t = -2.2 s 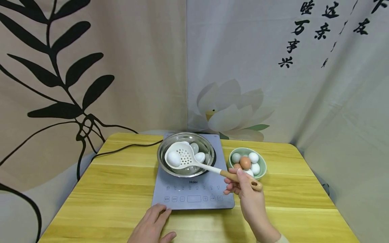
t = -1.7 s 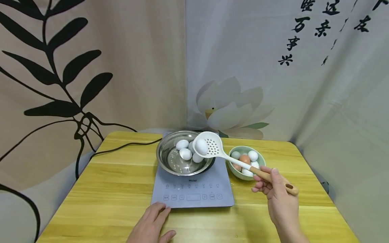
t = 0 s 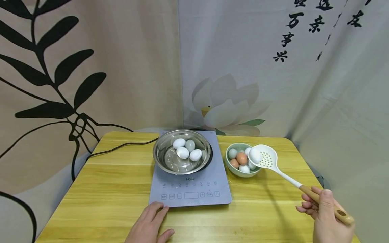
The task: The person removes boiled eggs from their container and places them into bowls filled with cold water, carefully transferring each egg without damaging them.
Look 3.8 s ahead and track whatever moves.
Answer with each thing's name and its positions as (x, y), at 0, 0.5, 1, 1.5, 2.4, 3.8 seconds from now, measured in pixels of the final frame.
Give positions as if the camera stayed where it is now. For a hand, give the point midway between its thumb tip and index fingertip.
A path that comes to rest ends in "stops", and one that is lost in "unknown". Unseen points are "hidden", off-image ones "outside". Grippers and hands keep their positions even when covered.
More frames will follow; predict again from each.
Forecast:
white slotted spoon with wooden handle: (288, 178) (286, 177) (281, 175) (285, 173) (229, 160) (195, 168)
white egg: (255, 156) (258, 160) (246, 167) (243, 166) stops
white egg: (182, 153) (182, 153) (182, 153) (182, 153) (182, 153) (167, 159)
right hand: (313, 187) (296, 186) (283, 187) (293, 188) (246, 177) (199, 195)

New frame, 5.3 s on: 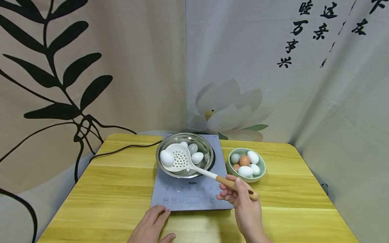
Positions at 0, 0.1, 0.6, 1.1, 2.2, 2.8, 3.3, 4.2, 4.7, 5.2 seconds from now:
white slotted spoon with wooden handle: (204, 171) (206, 171) (243, 170) (279, 173) (255, 182) (254, 183) (253, 184) (248, 171) (229, 163) (222, 164)
white egg: (167, 158) (168, 157) (205, 149) (244, 147) (233, 155) (238, 157) (235, 160) stops
right hand: (228, 177) (231, 176) (270, 179) (304, 183) (284, 193) (286, 198) (287, 207) (271, 188) (237, 186) (228, 190)

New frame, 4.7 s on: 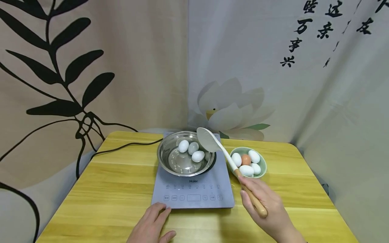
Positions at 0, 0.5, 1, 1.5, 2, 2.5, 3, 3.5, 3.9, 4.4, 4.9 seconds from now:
white slotted spoon with wooden handle: (230, 162) (223, 163) (221, 166) (218, 168) (208, 171) (206, 171) (209, 170) (211, 169) (221, 168) (259, 167) (290, 180)
white egg: (198, 156) (198, 156) (197, 160) (194, 165) (181, 168) (175, 165) (174, 163) (176, 160) (185, 154) (225, 146) (261, 156)
right hand: (238, 186) (229, 189) (227, 191) (227, 193) (221, 194) (223, 187) (229, 176) (235, 174) (246, 175) (286, 179) (312, 195)

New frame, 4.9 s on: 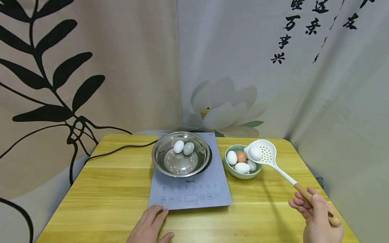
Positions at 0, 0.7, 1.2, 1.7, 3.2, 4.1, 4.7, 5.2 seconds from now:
white slotted spoon with wooden handle: (285, 175) (284, 178) (287, 177) (277, 169) (192, 160) (198, 172) (196, 176) (196, 177)
white egg: (255, 153) (250, 160) (251, 165) stops
white egg: (178, 146) (178, 146) (178, 146) (178, 146) (168, 155) (171, 166) stops
right hand: (307, 188) (297, 195) (300, 195) (288, 189) (196, 182) (206, 197) (207, 201) (207, 203)

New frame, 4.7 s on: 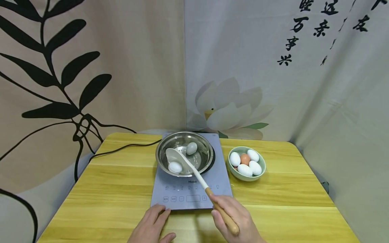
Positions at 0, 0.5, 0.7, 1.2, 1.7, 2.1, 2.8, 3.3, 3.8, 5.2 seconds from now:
white slotted spoon with wooden handle: (199, 178) (199, 178) (199, 178) (202, 178) (206, 175) (206, 174) (207, 174) (230, 165) (284, 170) (279, 159)
white egg: (175, 167) (175, 167) (175, 167) (175, 167) (174, 166) (173, 164) (172, 162) (196, 148) (254, 145) (247, 147)
right hand: (209, 203) (210, 205) (210, 203) (216, 199) (224, 188) (229, 181) (233, 179) (258, 176) (310, 186) (303, 168)

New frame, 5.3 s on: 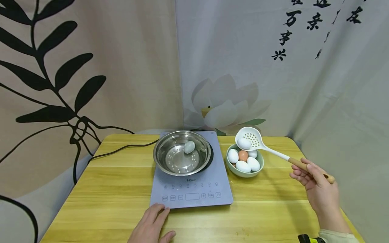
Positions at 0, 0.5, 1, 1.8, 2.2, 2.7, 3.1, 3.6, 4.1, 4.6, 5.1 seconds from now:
white slotted spoon with wooden handle: (277, 153) (274, 148) (275, 147) (256, 145) (216, 151) (208, 155) (200, 163) (197, 171) (202, 166) (205, 166) (236, 159)
pale grey-green egg: (189, 147) (189, 147) (189, 147) (189, 147) (189, 147) (186, 150) (175, 159) (171, 164) (168, 163) (170, 160) (202, 142)
right hand: (300, 161) (297, 158) (295, 161) (281, 165) (224, 175) (214, 176) (209, 185) (208, 191) (222, 176) (229, 169) (264, 169)

